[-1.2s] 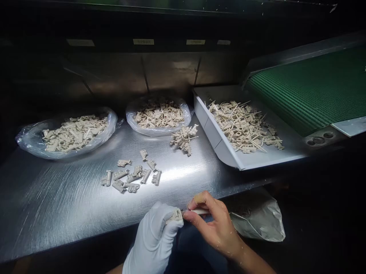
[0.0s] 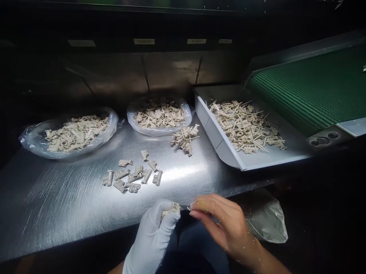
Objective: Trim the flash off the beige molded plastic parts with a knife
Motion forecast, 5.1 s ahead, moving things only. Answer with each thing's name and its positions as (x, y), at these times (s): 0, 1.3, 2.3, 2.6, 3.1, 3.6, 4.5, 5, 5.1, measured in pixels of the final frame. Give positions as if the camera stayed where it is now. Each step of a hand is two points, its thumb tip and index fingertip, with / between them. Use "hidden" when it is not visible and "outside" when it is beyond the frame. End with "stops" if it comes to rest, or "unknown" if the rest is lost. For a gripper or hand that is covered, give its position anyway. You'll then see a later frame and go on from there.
white-handled trimming knife: (210, 214) (228, 196) (203, 207) (205, 210) (206, 210) (207, 210) (203, 209) (232, 200) (233, 200)
right hand: (194, 212)/(191, 212) (200, 208)/(191, 209) (186, 207)/(182, 195) (190, 206)/(180, 187) (185, 208)/(179, 189) (184, 210)/(177, 191) (185, 204)/(184, 209) (190, 204)/(185, 194) (193, 203)/(191, 207)

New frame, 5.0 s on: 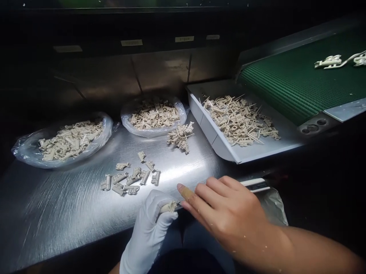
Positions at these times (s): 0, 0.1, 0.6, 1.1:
white-handled trimming knife: (226, 193) (227, 193) (228, 199) (203, 199)
left hand: (171, 207)/(175, 215) (172, 207)/(174, 218) (166, 210)/(172, 209) (167, 208)/(173, 198)
right hand: (186, 201)/(182, 191) (188, 199)/(187, 203) (185, 201)/(193, 218) (185, 198)/(188, 205)

